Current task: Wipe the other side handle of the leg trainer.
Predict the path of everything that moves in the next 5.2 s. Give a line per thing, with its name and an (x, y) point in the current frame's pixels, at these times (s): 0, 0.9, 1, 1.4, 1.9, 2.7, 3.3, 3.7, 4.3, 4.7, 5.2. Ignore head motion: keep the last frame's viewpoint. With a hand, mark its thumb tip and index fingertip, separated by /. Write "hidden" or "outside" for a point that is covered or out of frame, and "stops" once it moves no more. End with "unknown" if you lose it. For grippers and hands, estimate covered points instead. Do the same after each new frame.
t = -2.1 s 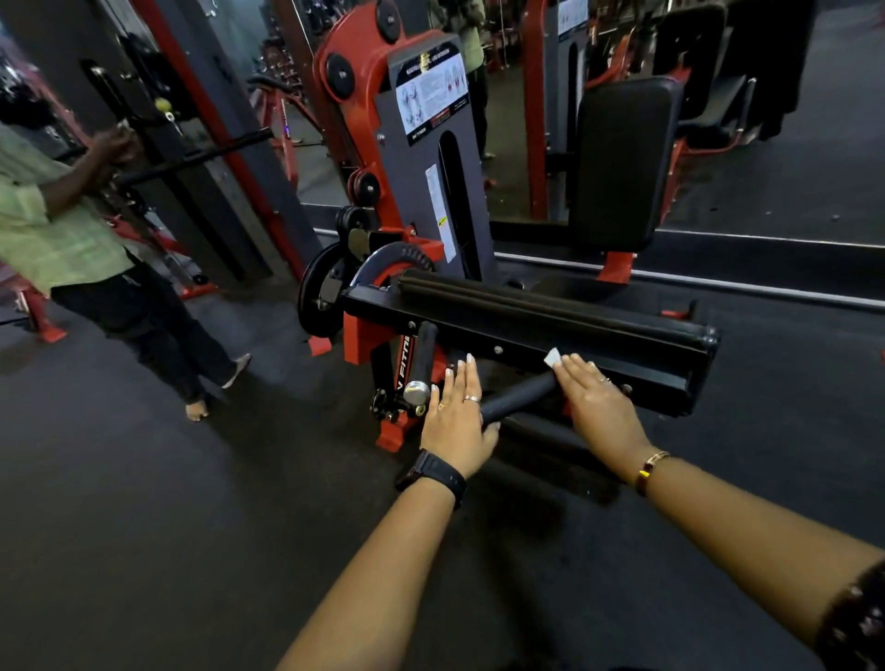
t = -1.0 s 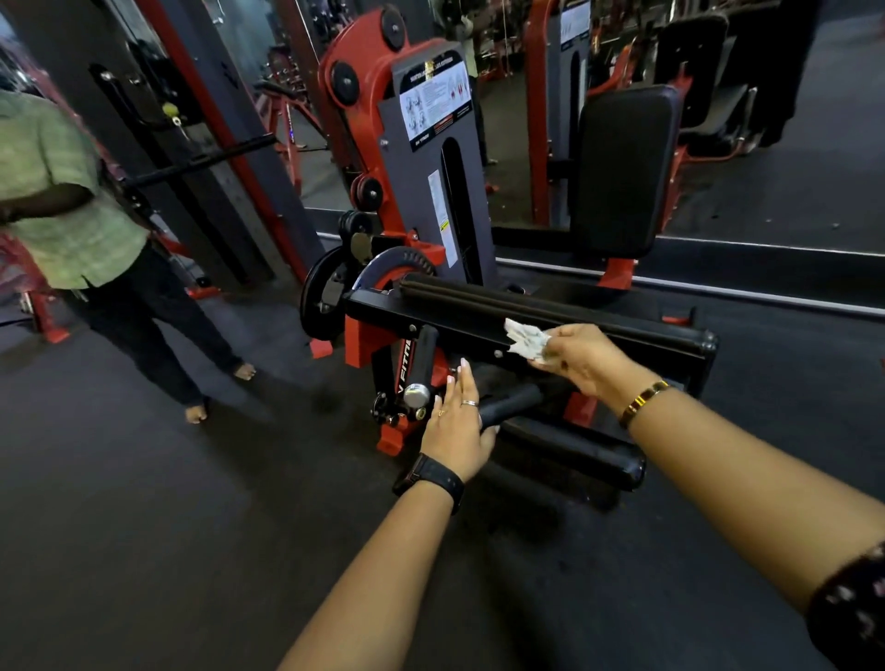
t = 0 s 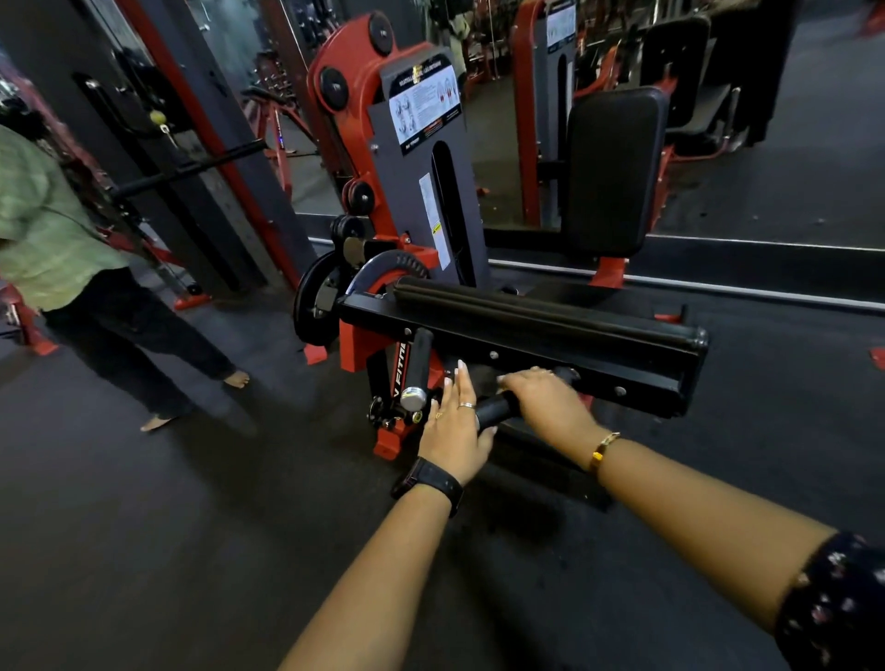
white cleaning wipe: (502, 380) (554, 414) (542, 442) (495, 438) (556, 408) (547, 406) (558, 349) (536, 351) (532, 367) (487, 404) (454, 411)
left hand: (491, 424)/(453, 359) (502, 442)/(468, 363) (511, 447)/(472, 367) (495, 445)/(477, 374) (492, 454)/(482, 376) (484, 451)/(480, 376) (489, 446)/(478, 376) (489, 470)/(476, 388) (465, 417)/(444, 373) (431, 393)/(437, 383) (409, 393)/(439, 391)
right hand: (510, 401)/(500, 379) (560, 433)/(550, 394) (540, 441)/(542, 425) (491, 439)/(477, 427) (567, 417)/(556, 393) (560, 424)/(548, 402) (565, 364)/(551, 333) (569, 381)/(544, 339) (563, 392)/(537, 366) (529, 443)/(495, 408) (462, 402)/(444, 400)

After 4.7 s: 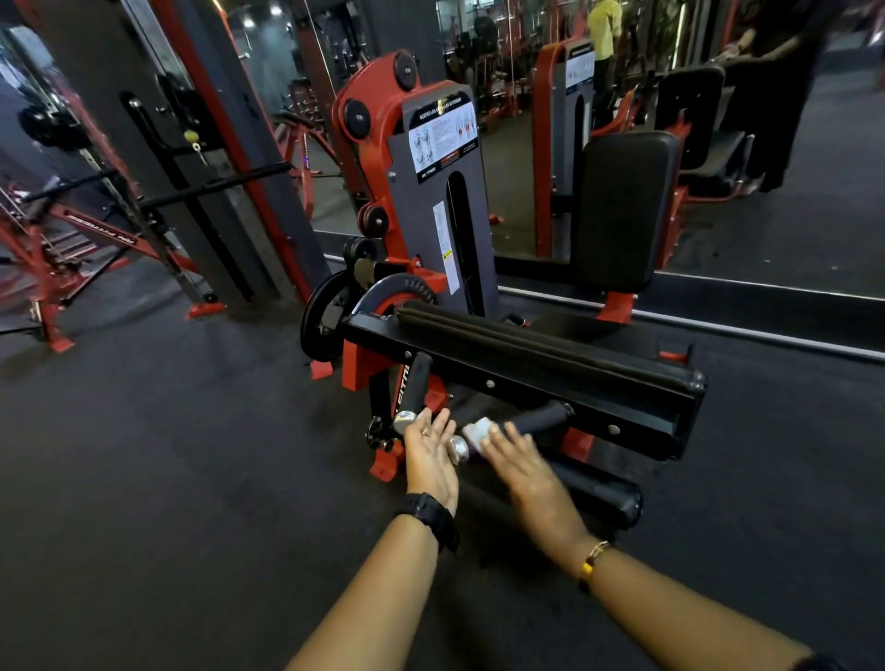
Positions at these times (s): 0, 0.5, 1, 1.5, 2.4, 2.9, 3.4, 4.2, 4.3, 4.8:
white cleaning wipe: (478, 433) (445, 438) (437, 445) (474, 422) (541, 417) (484, 472) (517, 411) (538, 397) (491, 413) (515, 405)
left hand: (423, 419)/(431, 408) (401, 417)/(432, 417) (406, 417)/(444, 414) (473, 421)/(454, 385) (488, 468)/(477, 394) (479, 462)/(481, 397) (469, 464)/(481, 399) (483, 455)/(469, 390) (475, 431)/(451, 390) (422, 411)/(441, 392)
right hand: (518, 476)/(486, 438) (454, 430)/(436, 426) (469, 468)/(442, 464) (496, 451)/(478, 418) (559, 471)/(541, 420) (474, 471)/(461, 449) (536, 455)/(534, 432) (541, 430)/(520, 405) (506, 435)/(488, 419) (550, 444)/(520, 410)

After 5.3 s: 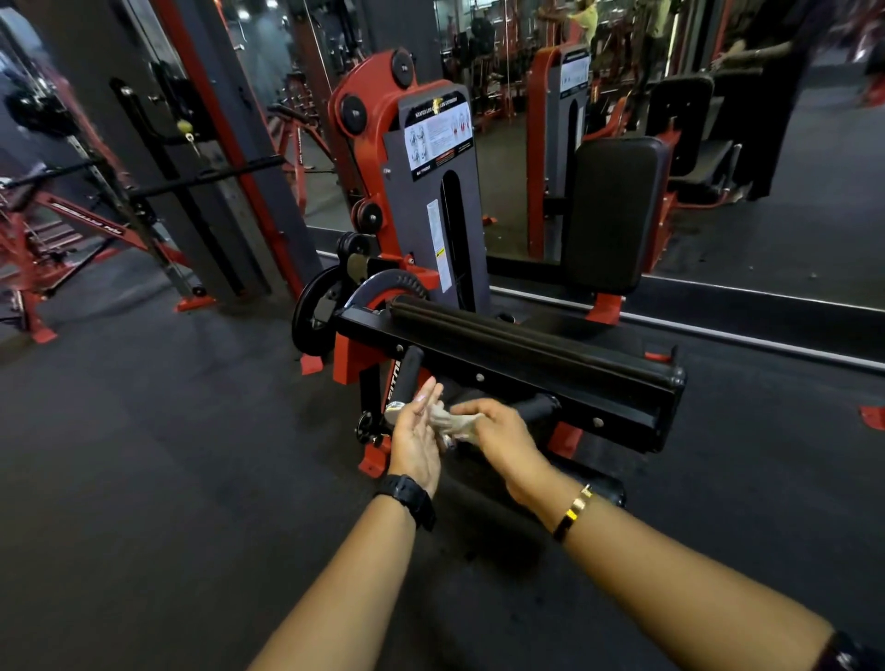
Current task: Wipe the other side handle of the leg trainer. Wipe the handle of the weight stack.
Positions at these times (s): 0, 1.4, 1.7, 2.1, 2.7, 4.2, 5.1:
white cleaning wipe: (454, 423) outside outside hidden hidden hidden hidden
left hand: (424, 399)/(439, 381) outside outside unknown
right hand: (477, 425)/(452, 411) outside outside unknown

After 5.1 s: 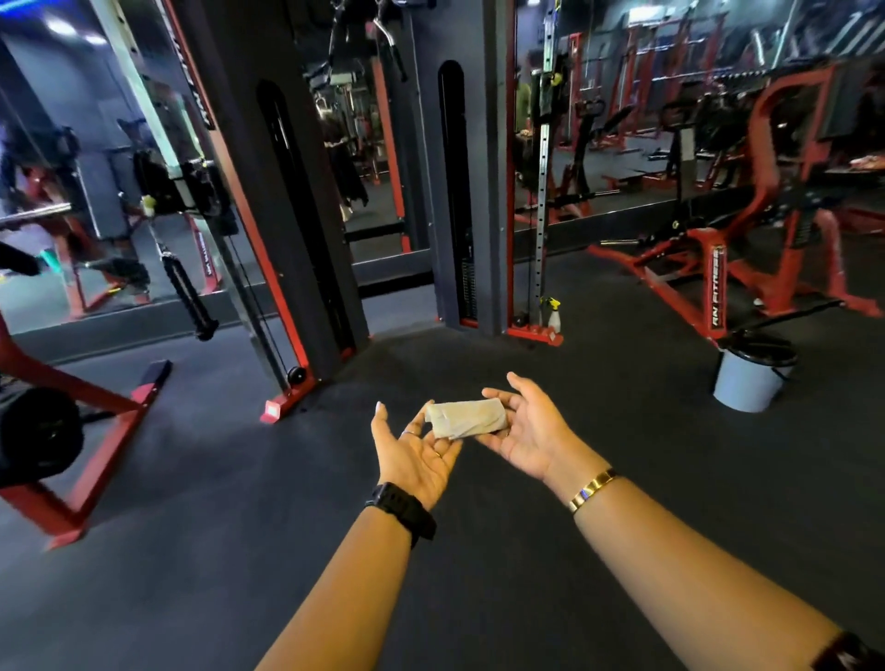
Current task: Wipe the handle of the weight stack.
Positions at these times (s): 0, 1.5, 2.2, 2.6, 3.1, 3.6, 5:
white cleaning wipe: (466, 418) (497, 200) (545, 159) (546, 132) (538, 106) (530, 96) (532, 96)
left hand: (390, 399)/(441, 406) (473, 189)/(492, 197) (537, 154)/(540, 157) (540, 130)/(542, 127) (529, 96)/(531, 85) (533, 84)/(540, 71) (531, 87)/(540, 75)
right hand: (504, 377)/(479, 392) (508, 188)/(504, 192) (553, 153)/(550, 152) (546, 134)/(549, 126) (545, 109)/(542, 102) (539, 103)/(534, 93) (537, 106)/(536, 95)

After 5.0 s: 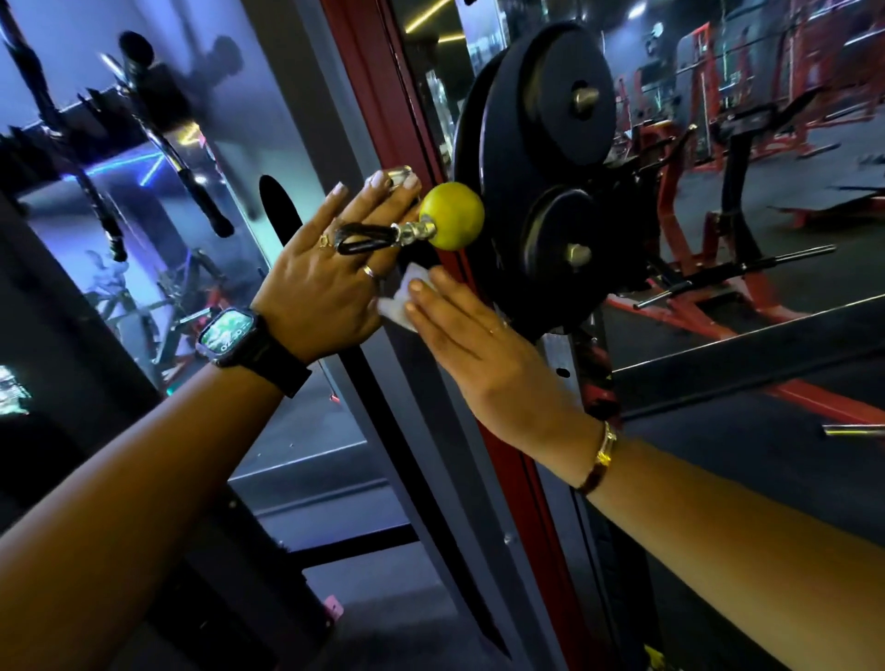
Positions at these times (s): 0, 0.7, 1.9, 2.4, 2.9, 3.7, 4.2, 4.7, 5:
white cleaning wipe: (402, 299) (451, 355) (472, 325) (470, 322) (491, 329) (476, 324) (466, 321) (449, 279) (405, 219)
left hand: (390, 259)/(421, 192) (409, 276)/(455, 225) (411, 277)/(466, 214) (415, 278)/(467, 211) (418, 281)/(466, 216) (418, 277)/(455, 212) (407, 275)/(424, 172) (407, 273)/(380, 144) (407, 275)/(374, 146)
right hand: (446, 330)/(418, 292) (486, 349)/(474, 309) (520, 373)/(487, 328) (495, 383)/(482, 326) (499, 397)/(498, 338) (463, 368)/(464, 304) (474, 398)/(471, 333) (454, 355)/(454, 288) (410, 281)/(408, 231)

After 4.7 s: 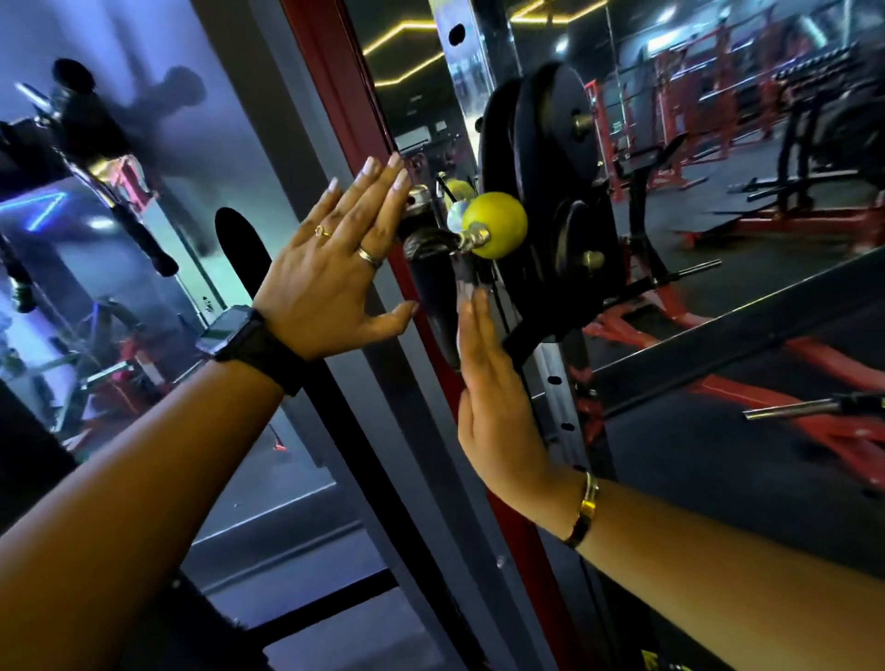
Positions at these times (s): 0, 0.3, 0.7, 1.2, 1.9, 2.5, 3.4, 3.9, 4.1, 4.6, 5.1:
white cleaning wipe: (465, 293) (425, 235) (440, 296) (425, 256) (404, 196) (390, 200) (414, 263) (387, 274) (416, 303) (433, 343) (427, 339)
left hand: (422, 290)/(398, 165) (420, 292)/(389, 168) (425, 308)/(388, 172) (408, 271)/(372, 169) (321, 243)/(393, 205) (318, 239)/(399, 210) (380, 261)/(420, 186) (381, 253)/(422, 196) (371, 254)/(417, 197) (380, 246)/(427, 194) (376, 254)/(423, 194)
right hand: (473, 367)/(473, 300) (434, 295)/(426, 248) (471, 348)/(434, 310) (430, 250)/(441, 171) (394, 222)/(392, 150) (393, 212)/(389, 176) (453, 301)/(412, 270) (429, 285)/(400, 261) (447, 338)/(421, 315) (463, 355)/(435, 342) (453, 367)/(453, 350)

